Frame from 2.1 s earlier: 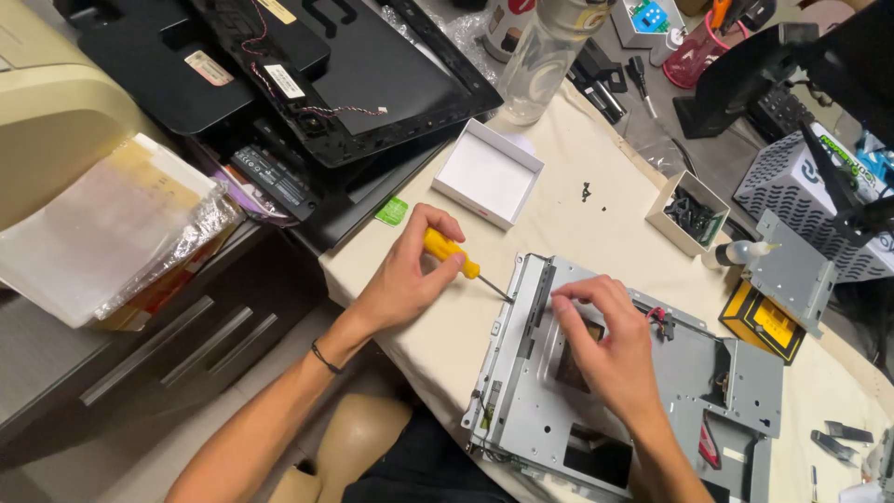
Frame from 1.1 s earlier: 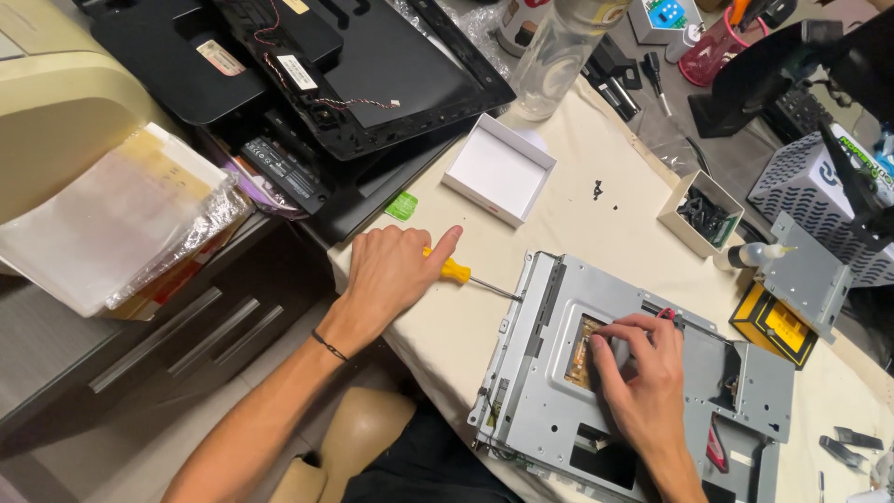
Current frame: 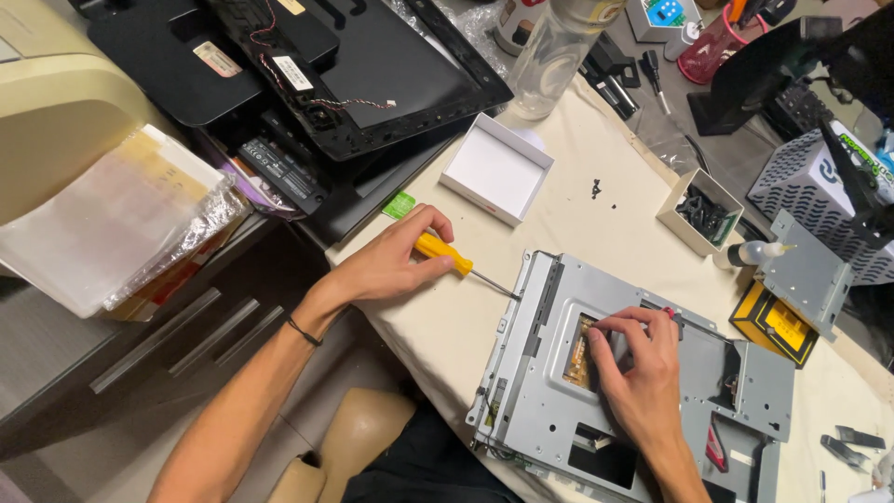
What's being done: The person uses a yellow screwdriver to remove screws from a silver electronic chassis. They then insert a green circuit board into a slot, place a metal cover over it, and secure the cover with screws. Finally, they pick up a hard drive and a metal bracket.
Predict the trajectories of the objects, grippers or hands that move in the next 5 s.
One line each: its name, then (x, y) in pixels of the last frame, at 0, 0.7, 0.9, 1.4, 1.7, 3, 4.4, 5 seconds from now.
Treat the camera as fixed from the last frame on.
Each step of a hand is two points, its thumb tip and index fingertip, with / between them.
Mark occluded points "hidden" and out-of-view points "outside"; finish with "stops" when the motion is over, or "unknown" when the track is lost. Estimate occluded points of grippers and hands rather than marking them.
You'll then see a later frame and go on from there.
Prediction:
left hand: (448, 261)/(446, 247) (450, 252)/(446, 238) (451, 249)/(440, 236) (455, 260)/(447, 240) (474, 247)/(437, 261) (459, 274)/(450, 260) (451, 234)/(443, 236) (453, 233)/(432, 251)
right hand: (594, 335)/(597, 329) (594, 336)/(597, 330) (594, 335)/(597, 330) (591, 337)/(598, 331) (604, 331)/(630, 318) stops

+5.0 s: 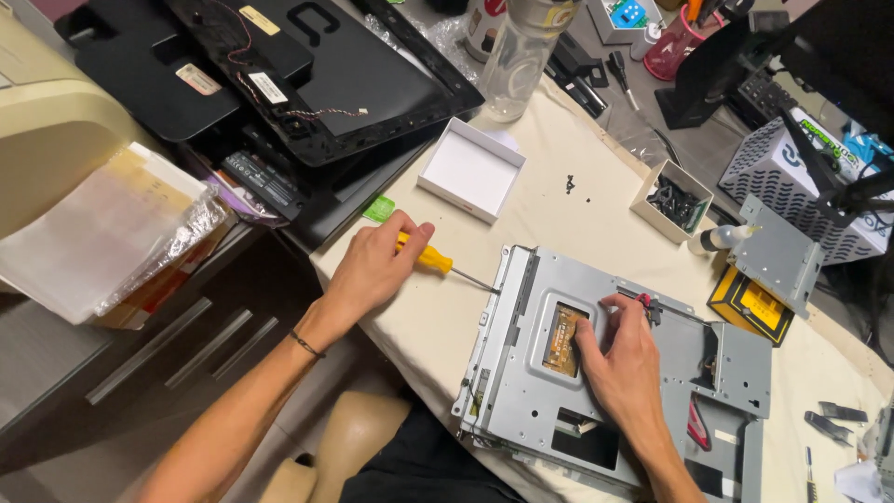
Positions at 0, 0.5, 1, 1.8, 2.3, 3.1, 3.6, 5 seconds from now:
left hand: (429, 229)/(411, 249) (427, 249)/(419, 240) (438, 260)/(429, 235) (422, 247)/(424, 242) (426, 224)/(414, 233) (401, 191)/(404, 229) (369, 190)/(401, 219) (426, 271)/(431, 269)

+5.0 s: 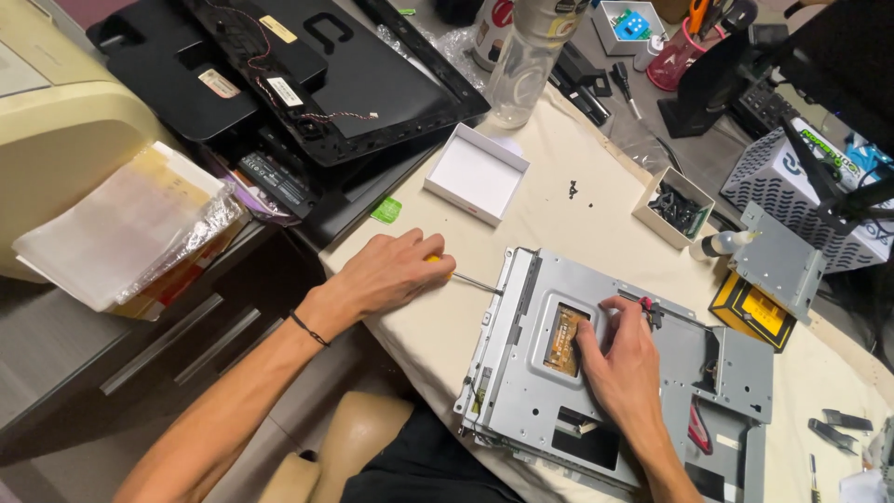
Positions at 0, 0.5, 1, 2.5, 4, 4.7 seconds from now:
yellow screwdriver: (434, 263) (442, 264) (440, 263) (443, 265) (669, 441) outside
left hand: (430, 268)/(435, 266) (443, 267)/(438, 266) (430, 264)/(441, 268) (452, 273)/(445, 269) (682, 479)/(704, 428) (553, 329)/(532, 273)
right hand: (586, 323)/(603, 310) (585, 322)/(601, 307) (586, 321)/(604, 302) (588, 321)/(606, 297) (663, 421)/(644, 408) (751, 471)/(737, 484)

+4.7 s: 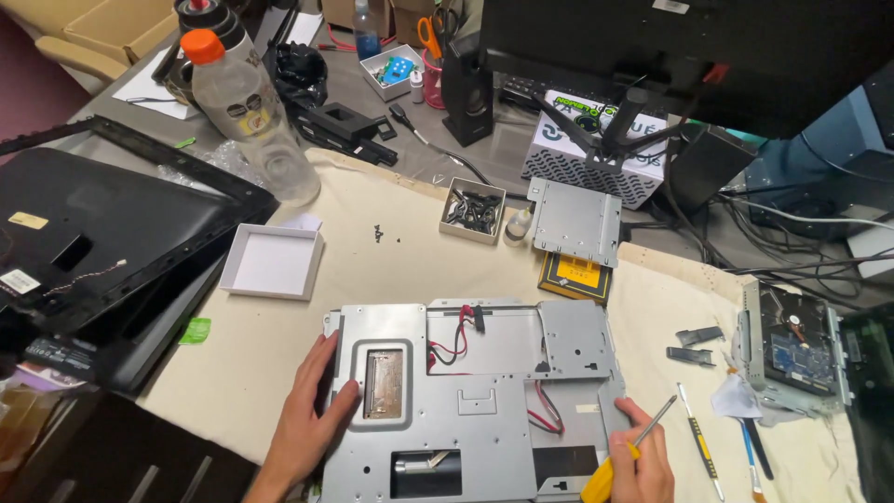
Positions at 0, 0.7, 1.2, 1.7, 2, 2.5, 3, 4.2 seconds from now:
yellow screwdriver: (612, 469) (631, 490) outside (620, 500) (633, 476) (636, 429) (631, 455) (628, 447)
silver metal chassis: (472, 402) (470, 402) (455, 395) (454, 394) (462, 393) (469, 388) (469, 394) (466, 387)
left hand: (354, 382)/(335, 333) (346, 375)/(345, 319) (352, 348)/(360, 297) (358, 359)/(365, 303) (345, 387)/(350, 324) (333, 394)/(337, 339) (331, 396)/(338, 342) (360, 335)/(366, 310)
right hand: (613, 431)/(611, 448) (629, 450)/(617, 447) (619, 480)/(606, 493) (626, 463)/(615, 473) (641, 433)/(649, 461) (634, 399)/(647, 422) (641, 411)/(649, 426) (642, 401)/(648, 423)

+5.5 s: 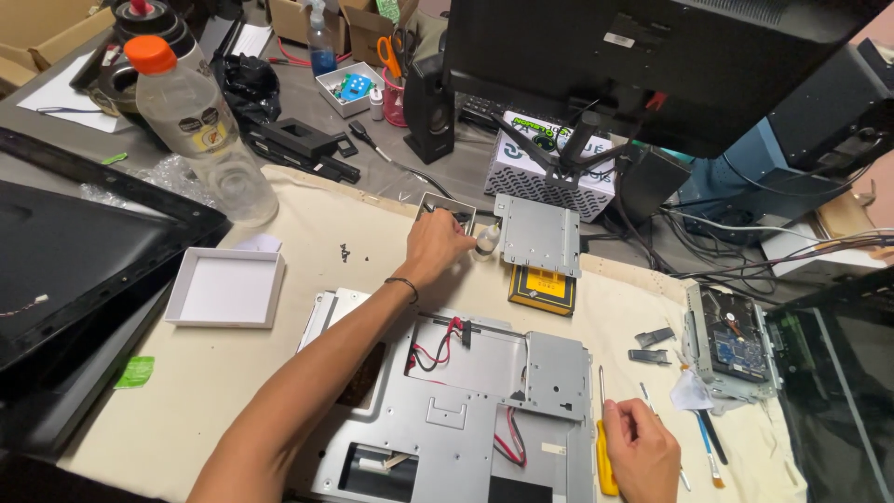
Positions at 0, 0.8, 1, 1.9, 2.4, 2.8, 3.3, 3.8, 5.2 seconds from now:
green circuit board (RAM module): hidden (466, 222) (467, 231) (374, 348) (371, 444) (369, 447) (353, 407) (348, 382) (350, 377)
left hand: (455, 248)/(451, 249) (455, 240)/(452, 250) (458, 231)/(459, 241) (354, 371)/(362, 361) (340, 487)/(340, 464) (332, 488)/(343, 478) (286, 411)/(295, 393) (281, 393)/(293, 379) (285, 396)/(295, 384)
right hand: (608, 407)/(613, 424) (609, 407)/(613, 424) (608, 407)/(613, 423) (524, 416)/(528, 434) (392, 448)/(391, 433) (388, 455)/(392, 433) (366, 430)/(362, 421) (354, 403)/(359, 394) (362, 393)/(365, 364)

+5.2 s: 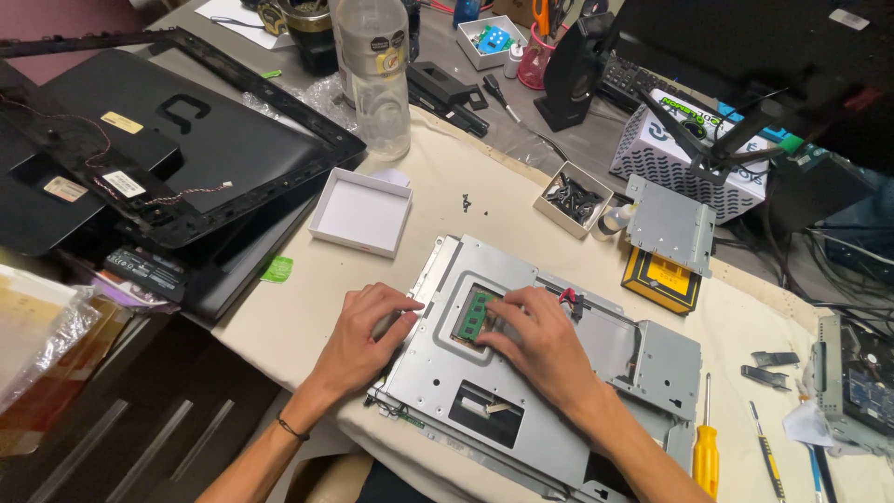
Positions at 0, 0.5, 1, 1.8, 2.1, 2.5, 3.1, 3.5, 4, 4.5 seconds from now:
right hand: (482, 333)/(490, 307) (476, 344)/(495, 295) (473, 349)/(496, 301) (473, 346)/(496, 302) (473, 346)/(495, 302) (474, 350)/(493, 302) (475, 350)/(495, 302) (478, 348)/(496, 301) (478, 348)/(496, 303) (482, 341)/(497, 299)

